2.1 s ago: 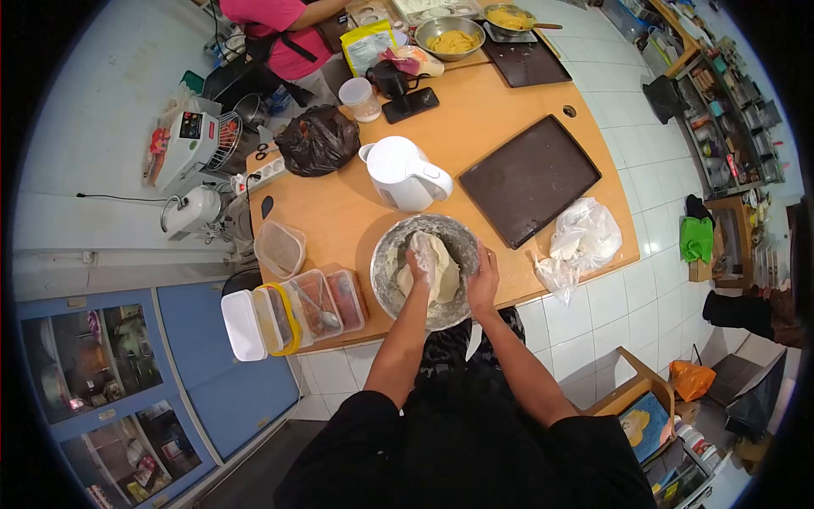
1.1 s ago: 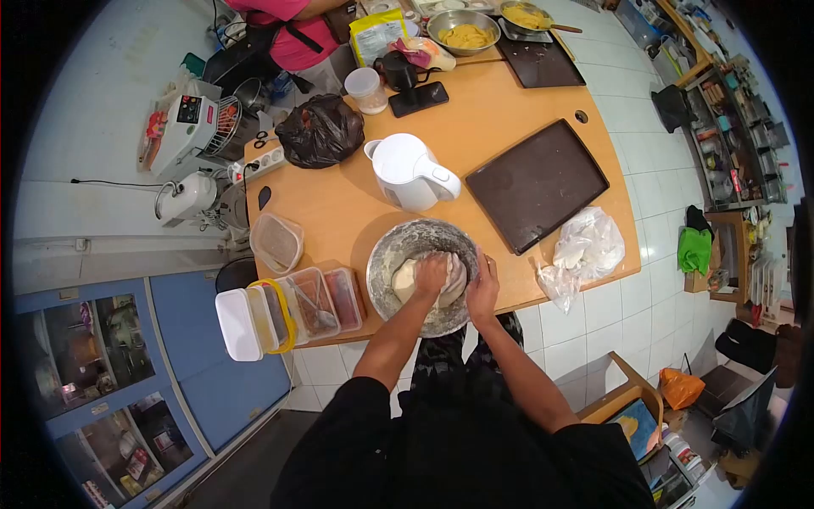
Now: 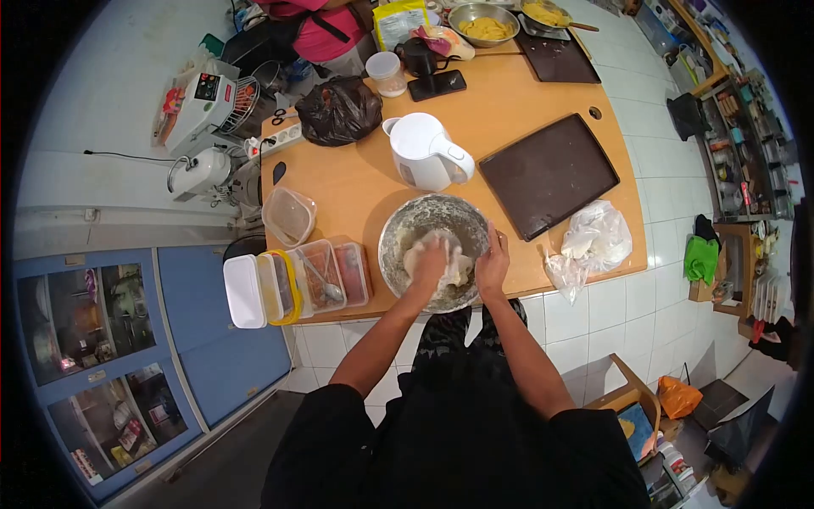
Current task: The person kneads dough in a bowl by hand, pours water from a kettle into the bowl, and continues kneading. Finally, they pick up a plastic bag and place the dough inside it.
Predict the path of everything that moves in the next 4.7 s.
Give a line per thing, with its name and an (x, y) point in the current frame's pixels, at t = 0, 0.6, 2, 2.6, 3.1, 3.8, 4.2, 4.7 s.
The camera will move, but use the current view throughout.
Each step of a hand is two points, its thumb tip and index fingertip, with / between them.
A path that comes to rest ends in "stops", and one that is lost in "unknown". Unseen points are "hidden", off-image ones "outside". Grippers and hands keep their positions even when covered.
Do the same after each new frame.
lump of pale dough: (439, 265) (438, 251) (430, 258) (437, 247) (433, 279) (439, 259) (440, 248) (439, 260)
left hand: (450, 254)/(445, 238) (443, 220)/(444, 226) (452, 255)/(451, 250) (423, 213)/(435, 215) (425, 265)/(414, 257) (441, 242)/(438, 235) (445, 209)/(440, 217) (426, 267)/(423, 255)

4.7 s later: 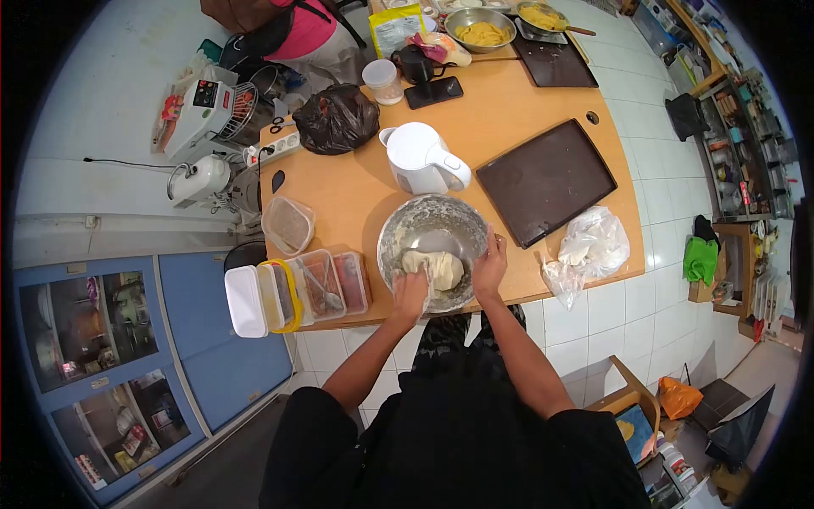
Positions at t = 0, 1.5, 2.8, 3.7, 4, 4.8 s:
lump of pale dough: (436, 268) (432, 261) (426, 270) (433, 286) (434, 280) (443, 255)
left hand: (424, 276)/(421, 264) (410, 225)/(423, 238) (428, 248)/(425, 245) (466, 287)/(470, 272) (455, 272)/(456, 259) (434, 235)/(430, 234)

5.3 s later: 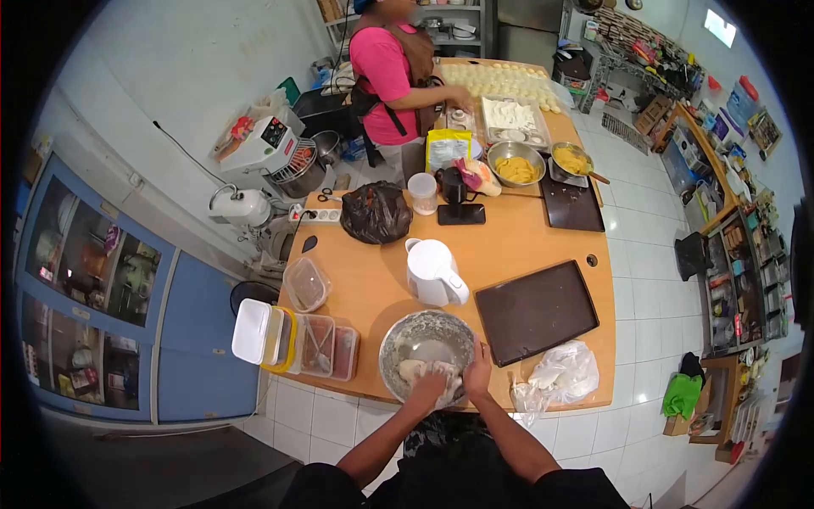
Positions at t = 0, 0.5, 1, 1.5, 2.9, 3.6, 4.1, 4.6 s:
left hand: (440, 382)/(441, 376) (447, 377)/(452, 366) (427, 346)/(427, 349) (442, 345)/(434, 336) (433, 369)/(438, 361) (443, 336)/(439, 341) (434, 388)/(434, 373) (443, 369)/(441, 363)

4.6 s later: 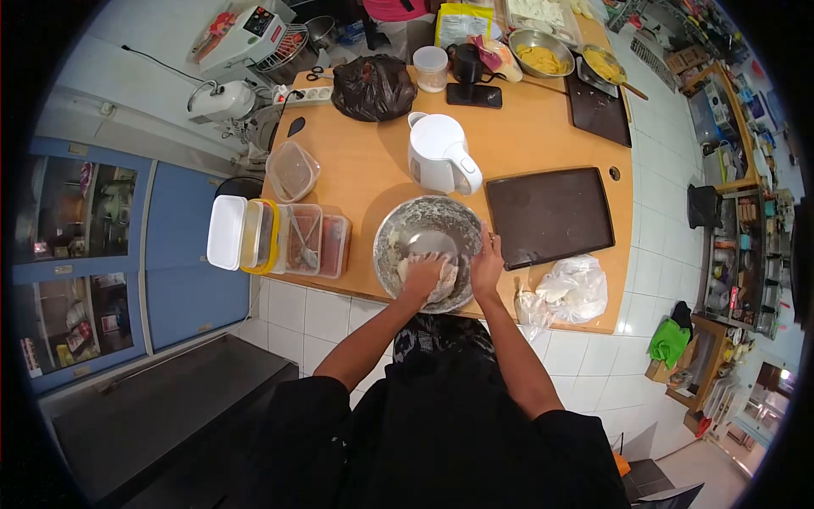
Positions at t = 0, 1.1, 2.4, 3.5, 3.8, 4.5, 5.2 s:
lump of pale dough: (427, 275) (427, 266) (433, 259) (425, 275) (428, 273) (433, 266) (439, 273)
left hand: (445, 267)/(443, 260) (436, 286)/(444, 270) (446, 235)/(441, 233) (441, 268)/(437, 255) (442, 267)/(442, 258) (432, 241)/(432, 231) (431, 290)/(427, 281)
right hand: (483, 251)/(485, 221) (487, 247)/(488, 219) (483, 242)/(483, 215) (481, 247)/(479, 218) (479, 249)/(479, 218) (481, 250)/(484, 223) (481, 264)/(484, 260)

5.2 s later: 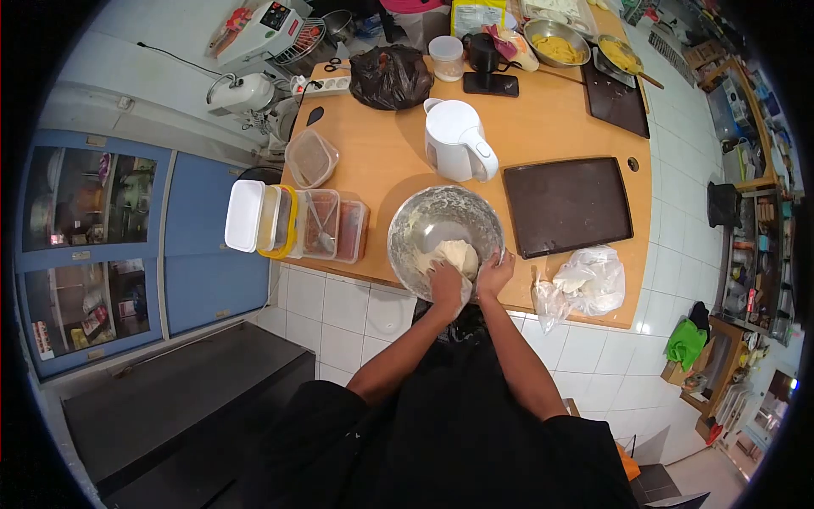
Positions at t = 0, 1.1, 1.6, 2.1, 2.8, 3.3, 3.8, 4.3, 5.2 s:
lump of pale dough: (455, 260) (460, 261) (460, 259) (471, 236) (466, 239) (460, 236) (460, 257) (462, 260) (466, 251)
left hand: (448, 276)/(444, 267) (456, 255)/(445, 252) (454, 268)/(442, 268) (462, 220)/(466, 222) (469, 236)/(463, 218) (440, 223)/(442, 218) (449, 266)/(443, 259) (450, 269)/(440, 242) (460, 241)/(466, 230)

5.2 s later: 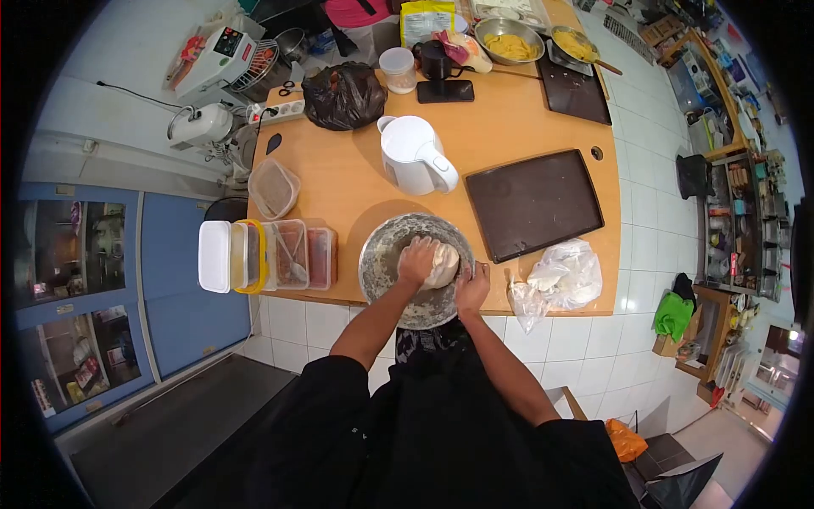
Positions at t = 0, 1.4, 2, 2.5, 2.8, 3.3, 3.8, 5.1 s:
left hand: (430, 255)/(434, 243) (445, 257)/(448, 241) (425, 239)/(426, 228) (434, 297)/(434, 278) (426, 273)/(422, 266) (436, 255)/(436, 246) (432, 244)/(434, 239) (421, 272)/(421, 261)
right hand: (469, 266)/(471, 263) (476, 263)/(478, 261) (476, 259)/(478, 258) (474, 254)/(479, 253) (472, 257)/(477, 254) (474, 257)/(477, 257) (473, 257)/(476, 256) (457, 177)/(459, 173)

